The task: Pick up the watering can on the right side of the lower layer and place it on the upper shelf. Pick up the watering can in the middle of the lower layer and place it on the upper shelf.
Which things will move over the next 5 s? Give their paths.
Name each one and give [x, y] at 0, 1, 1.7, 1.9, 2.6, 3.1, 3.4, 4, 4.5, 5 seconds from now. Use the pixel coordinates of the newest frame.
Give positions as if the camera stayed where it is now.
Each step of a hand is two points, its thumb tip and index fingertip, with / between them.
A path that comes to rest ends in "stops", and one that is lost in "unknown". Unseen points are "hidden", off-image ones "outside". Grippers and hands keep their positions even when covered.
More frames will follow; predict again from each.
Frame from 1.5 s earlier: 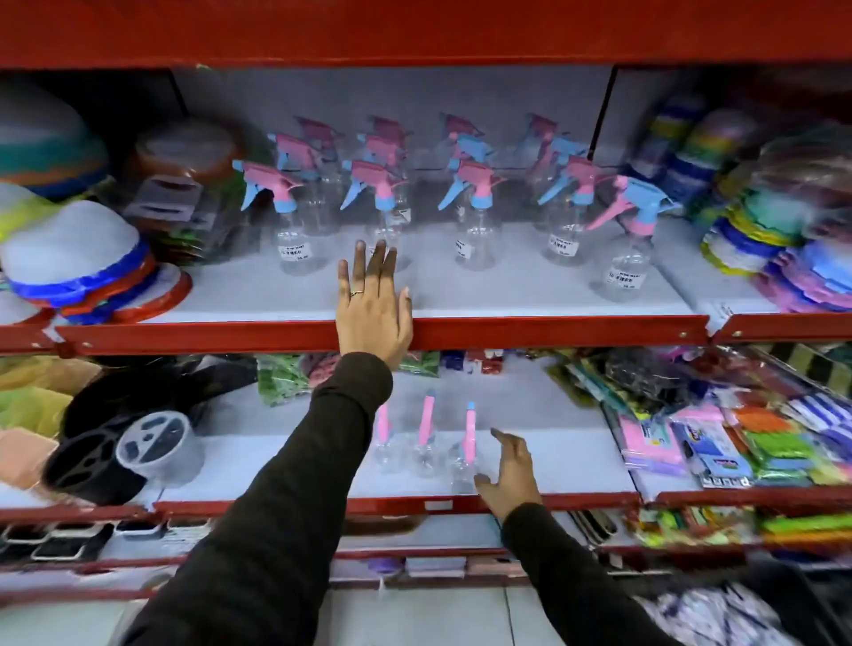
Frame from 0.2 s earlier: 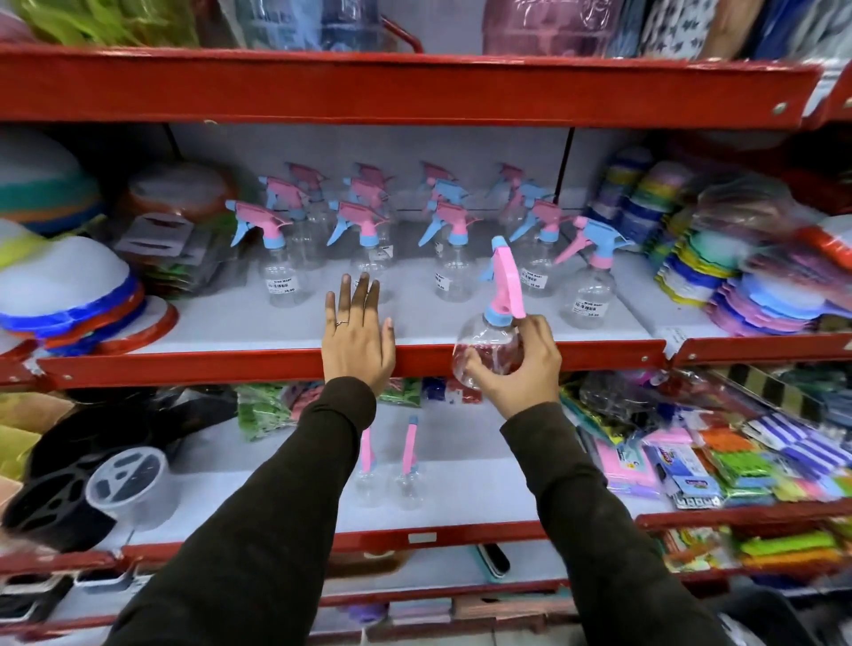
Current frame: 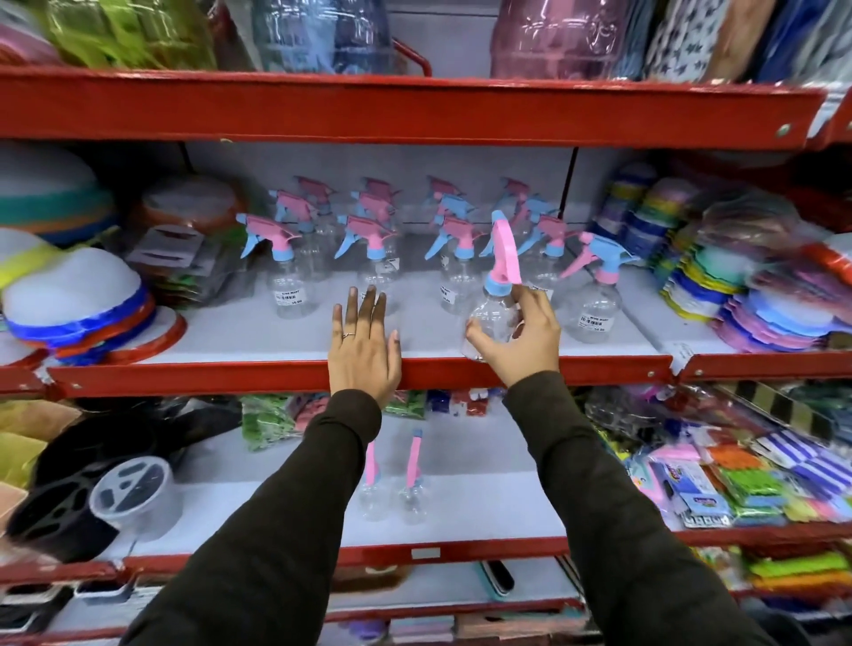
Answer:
clear spray bottle with pink head: [495, 296] [471, 295] stops
clear spray bottle with pink head: [413, 482] [413, 482] [413, 482] [413, 482] [413, 482] [416, 473] [387, 446] [361, 288] [363, 294] [371, 294]
left hand: [392, 332]/[376, 297] [391, 333]/[376, 295] [392, 334]/[376, 297] [379, 331]/[363, 293] [267, 333]/[253, 300] stops
right hand: [472, 322]/[496, 297] [454, 314]/[477, 289] [452, 318]/[489, 287] [444, 342]/[458, 317] [387, 494]/[426, 477] [390, 493]/[420, 476] [358, 474]/[395, 446] [341, 310]/[376, 290] [335, 312]/[389, 299] [345, 314]/[396, 290]

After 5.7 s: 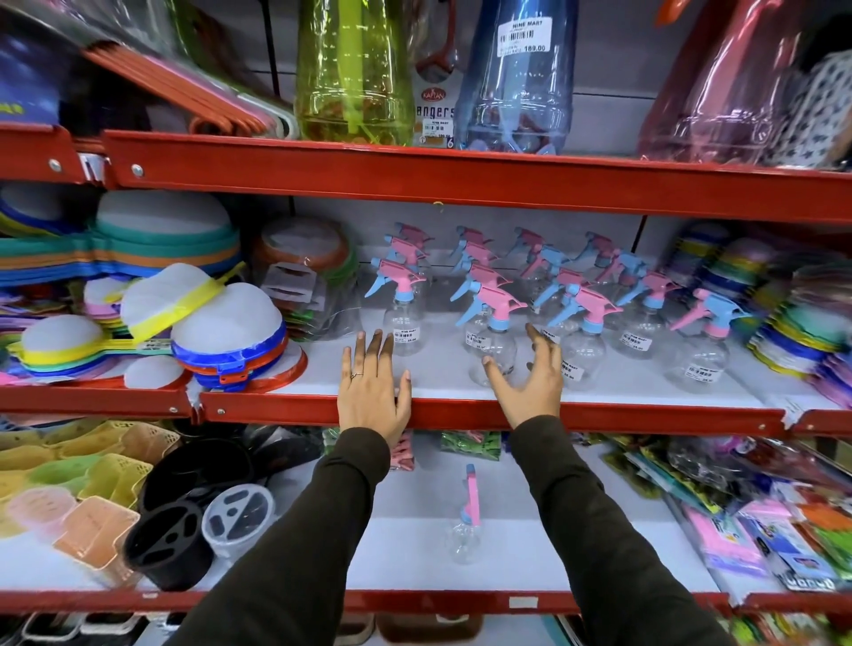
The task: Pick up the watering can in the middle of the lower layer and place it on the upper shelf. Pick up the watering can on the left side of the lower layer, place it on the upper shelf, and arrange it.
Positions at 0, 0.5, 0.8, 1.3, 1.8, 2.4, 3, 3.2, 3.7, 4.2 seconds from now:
clear spray bottle with pink head: [467, 517] [467, 517] [467, 517] [452, 509] [424, 409] [403, 329] stops
left hand: [404, 372]/[386, 337] [348, 370]/[331, 342] [346, 368]/[330, 343] [347, 367]/[332, 342] [346, 370]/[332, 343] [345, 372]/[333, 343] [346, 373]/[333, 346] [347, 372]/[334, 347] [375, 354]/[367, 350] [385, 356]/[384, 363]
right hand: [488, 360]/[523, 329] [468, 492]/[484, 471] [445, 533]/[481, 514] [427, 533]/[454, 510] [401, 446]/[434, 418] [381, 354]/[415, 337] [382, 359]/[419, 335] [385, 362]/[415, 330] [410, 358]/[432, 333] [416, 370]/[425, 343]

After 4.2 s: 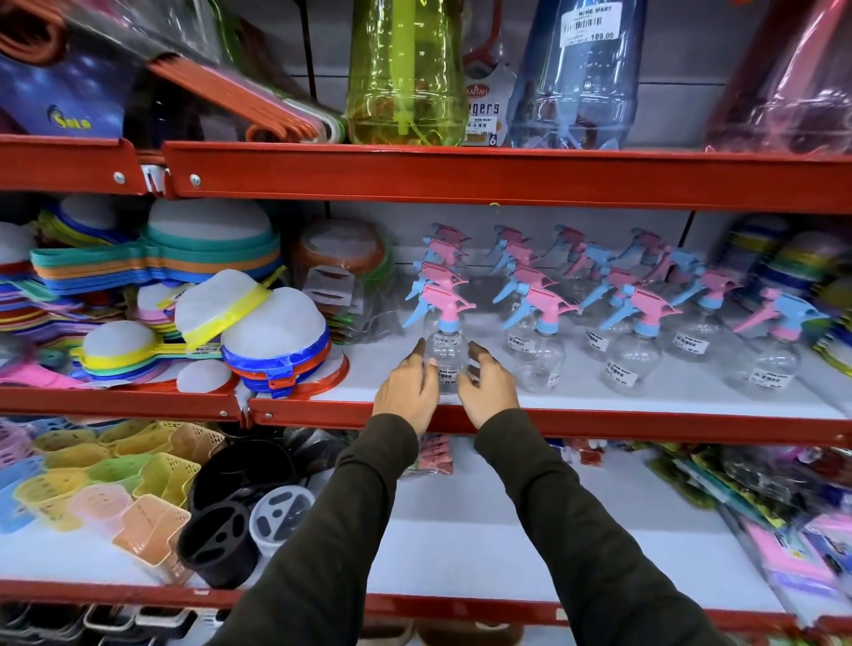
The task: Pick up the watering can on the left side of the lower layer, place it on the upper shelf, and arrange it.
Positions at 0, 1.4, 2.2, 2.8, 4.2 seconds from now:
clear spray bottle with pink head: [636, 342] [636, 342] [640, 346] [646, 348] [659, 345]
clear spray bottle with blue head: [773, 344] [773, 344] [773, 344] [773, 344] [745, 346]
left hand: [430, 361]/[427, 368] [551, 358]/[524, 348] [635, 360]/[601, 353] [650, 368]/[611, 365] [759, 366]/[732, 372]
right hand: [461, 375]/[469, 347] [559, 373]/[565, 345] [670, 370]/[664, 344] [674, 375]/[670, 346] [779, 383]/[763, 359]

